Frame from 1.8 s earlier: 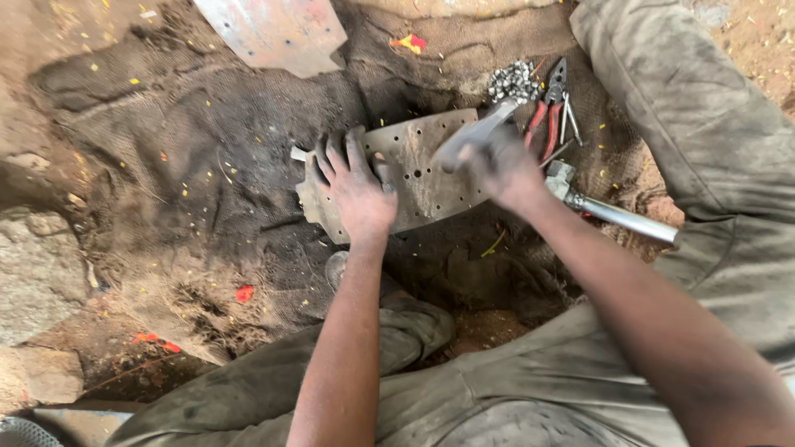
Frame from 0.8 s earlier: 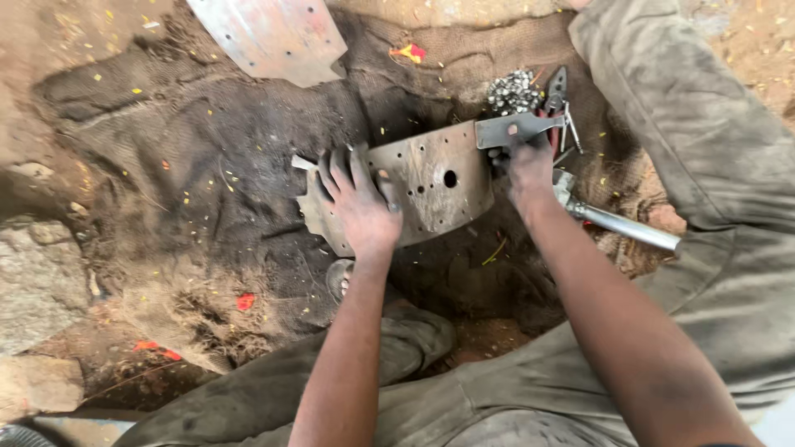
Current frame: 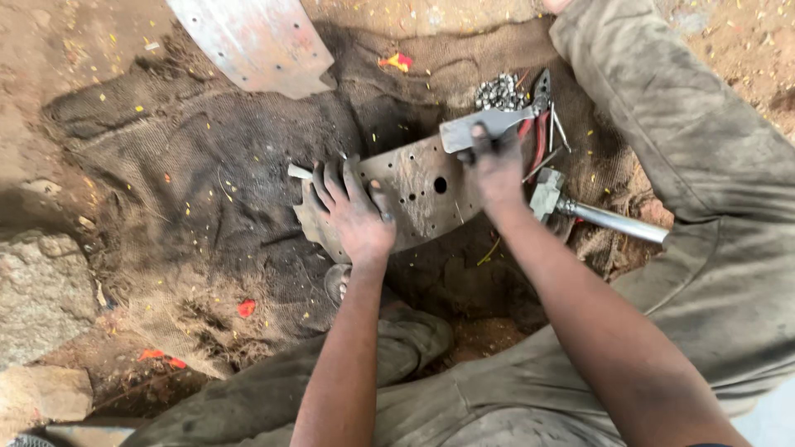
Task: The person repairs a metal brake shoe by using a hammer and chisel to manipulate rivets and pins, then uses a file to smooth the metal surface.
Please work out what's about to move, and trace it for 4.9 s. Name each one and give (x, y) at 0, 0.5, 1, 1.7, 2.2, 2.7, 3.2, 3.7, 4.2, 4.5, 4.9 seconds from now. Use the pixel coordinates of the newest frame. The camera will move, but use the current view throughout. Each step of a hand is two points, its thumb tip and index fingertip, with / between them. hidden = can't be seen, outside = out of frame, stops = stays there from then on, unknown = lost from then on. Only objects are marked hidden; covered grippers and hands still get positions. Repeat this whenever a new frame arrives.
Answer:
flat grey metal scraper blade: (484, 127) (435, 203) (458, 175) (498, 166) (499, 152) (437, 141) (401, 132) (389, 127) (427, 109) (436, 111) (447, 146)
left hand: (373, 183)/(348, 155) (375, 187)/(347, 159) (377, 190)/(349, 162) (371, 193)/(343, 166) (341, 183)/(318, 167) (336, 182)/(327, 185) (337, 176)/(336, 185) (340, 179)/(340, 187) (337, 178)/(330, 180) stops
right hand: (479, 126)/(492, 116) (439, 197)/(431, 168) (445, 189)/(463, 174) (480, 182)/(482, 172) (488, 163)/(495, 151) (424, 152)/(427, 148) (393, 136)/(402, 125) (393, 132)/(395, 121) (418, 130)/(425, 127) (428, 134)/(437, 133) (448, 152)/(451, 153)

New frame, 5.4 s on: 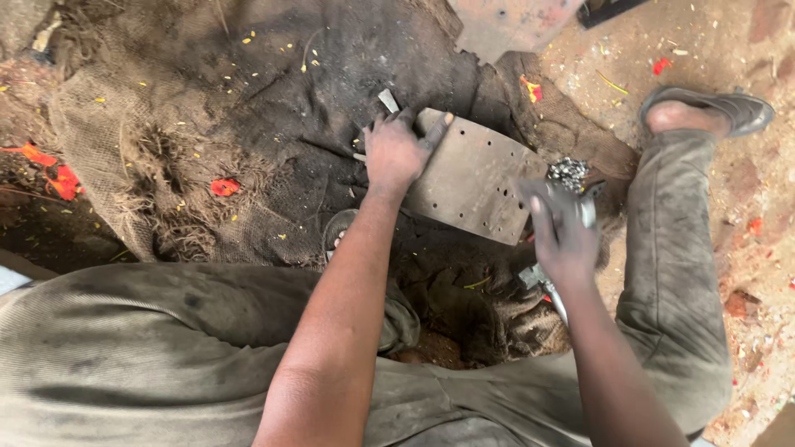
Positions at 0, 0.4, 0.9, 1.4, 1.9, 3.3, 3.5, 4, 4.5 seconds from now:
flat grey metal scraper blade: (553, 199) (505, 246) (505, 258) (466, 251) (451, 229) (417, 170) (422, 166) (423, 225) (426, 212)
left hand: (448, 120)/(414, 107) (447, 120)/(411, 114) (446, 119)/(411, 114) (449, 115)/(414, 112) (449, 114)/(423, 115) (386, 79)/(428, 98) (393, 79)/(428, 97) (401, 77)/(431, 107) (400, 74)/(430, 110)
right hand: (528, 213)/(531, 196) (492, 241)/(490, 219) (493, 259)/(488, 223) (488, 242)/(461, 207) (472, 215)/(465, 191) (436, 178)/(415, 136) (422, 180)/(417, 146) (450, 209)/(415, 182) (448, 199)/(409, 181)

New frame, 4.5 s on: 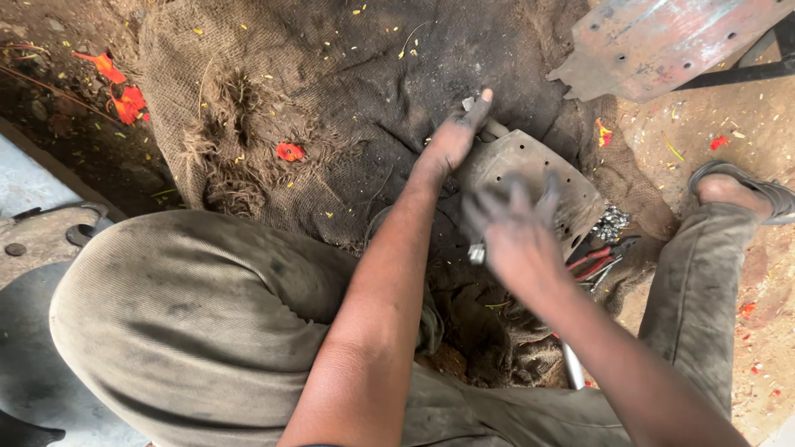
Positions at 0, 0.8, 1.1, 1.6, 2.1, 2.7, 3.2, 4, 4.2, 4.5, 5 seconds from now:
flat grey metal scraper blade: (477, 230) (498, 181) (503, 167) (474, 223) (492, 210) (537, 208) (495, 272) (608, 255) (558, 261) (560, 254) (548, 244)
left hand: (487, 92)/(497, 133) (484, 100)/(491, 131) (483, 101)/(494, 130) (490, 104)/(494, 130) (490, 139)/(493, 139) stops
right hand: (502, 223)/(469, 195) (511, 198)/(490, 158) (514, 179)/(502, 149) (500, 219)/(493, 177) (517, 217)/(514, 177) (520, 234)/(533, 181) (533, 263)/(531, 235) (584, 261)/(579, 254) (554, 260)/(553, 251) (544, 250)/(533, 251) (530, 237)/(524, 234)

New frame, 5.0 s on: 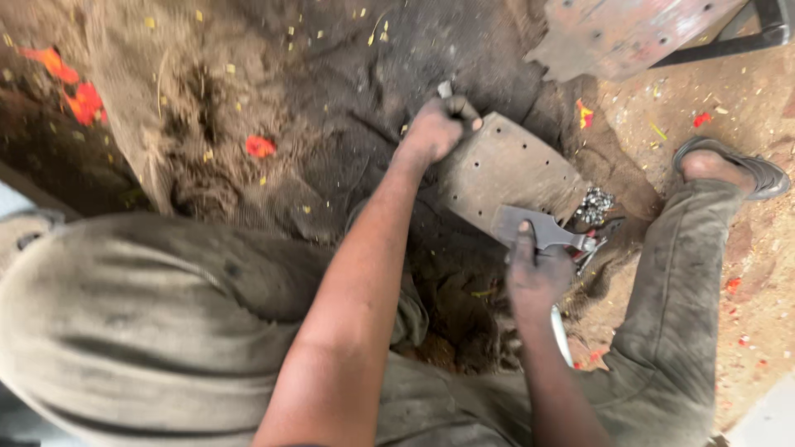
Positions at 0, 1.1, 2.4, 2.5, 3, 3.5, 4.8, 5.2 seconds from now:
flat grey metal scraper blade: (538, 228) (589, 169) (599, 240) (563, 250) (599, 237) (605, 205) (588, 206) (622, 218)
right hand: (519, 223)/(514, 220) (576, 169)/(586, 160) (593, 241)/(583, 237) (569, 250)/(565, 243) (583, 241)/(589, 230) (594, 208)/(593, 211) (594, 205)/(603, 202) (612, 217)/(612, 216)

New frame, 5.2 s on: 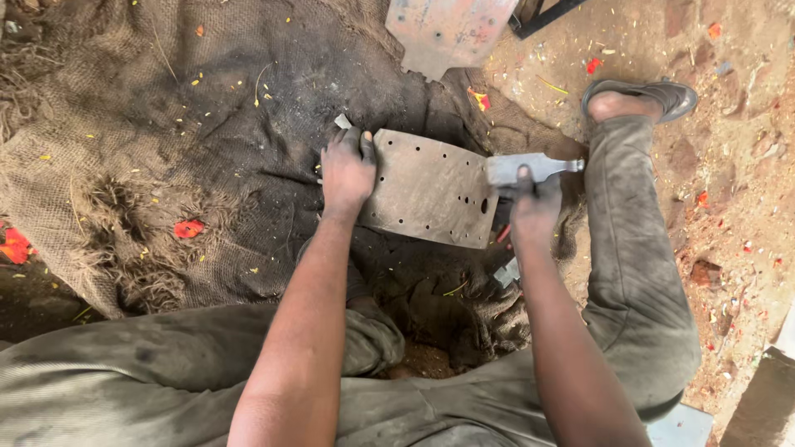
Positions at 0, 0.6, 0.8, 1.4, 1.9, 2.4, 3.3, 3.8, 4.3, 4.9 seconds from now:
curved brown perforated brake shoe: (414, 185) (421, 187) (423, 184) (426, 184) (423, 182) (409, 180) (403, 169) (401, 163) (392, 159) (392, 160)
flat grey metal scraper blade: (529, 168) (535, 185) (503, 203) (501, 207) (508, 155) (463, 127) (349, 119) (317, 124) (306, 122) (322, 91)
left hand: (364, 135)/(358, 134) (366, 131)/(358, 130) (366, 129)/(360, 127) (366, 127)/(361, 125) (355, 129)/(345, 118) (361, 187)/(347, 194) (383, 179)/(358, 181) (384, 175)/(358, 178) (379, 176)/(352, 178) (377, 174)/(352, 176)
right hand: (519, 171)/(522, 169) (525, 191)/(532, 185) (509, 200)/(509, 192) (511, 210)/(508, 202) (495, 162)/(496, 158) (459, 127)/(462, 119) (366, 116)/(357, 104) (325, 130)/(328, 118) (310, 123)/(316, 103) (325, 105)/(332, 91)

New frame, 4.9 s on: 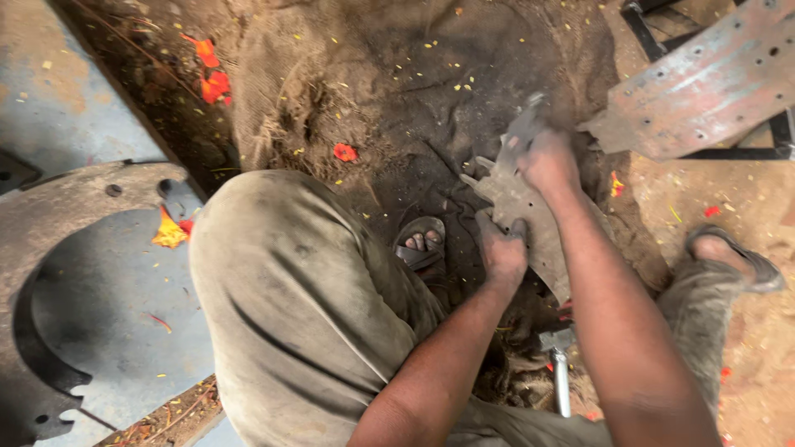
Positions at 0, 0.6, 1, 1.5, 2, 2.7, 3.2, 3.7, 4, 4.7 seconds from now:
curved brown perforated brake shoe: (540, 220) (535, 221) (536, 224) (554, 236) (579, 260) (604, 281) (613, 307) (605, 288) (588, 294) (588, 294)
flat grey metal scraper blade: (518, 134) (545, 144) (513, 164) (652, 245) (633, 305) (637, 313) (637, 313) (637, 313) (637, 313) hidden
dark dirty rag: hidden hidden hidden hidden (581, 304) (579, 287) (730, 399) outside outside outside
left hand: (521, 222)/(495, 210) (515, 221)/(491, 209) (514, 221)/(489, 208) (498, 222)/(480, 205) (504, 212)/(484, 190) (549, 248)/(538, 236) (552, 251)/(547, 235) (554, 265)/(546, 253) (549, 293)/(538, 279) (724, 393)/(722, 405)
right hand: (513, 146)/(522, 139) (532, 156)/(536, 146) (526, 172)/(526, 153) (643, 251)/(650, 248) (633, 320)/(636, 313) (573, 294)/(575, 280) (723, 397)/(710, 392) outside outside outside

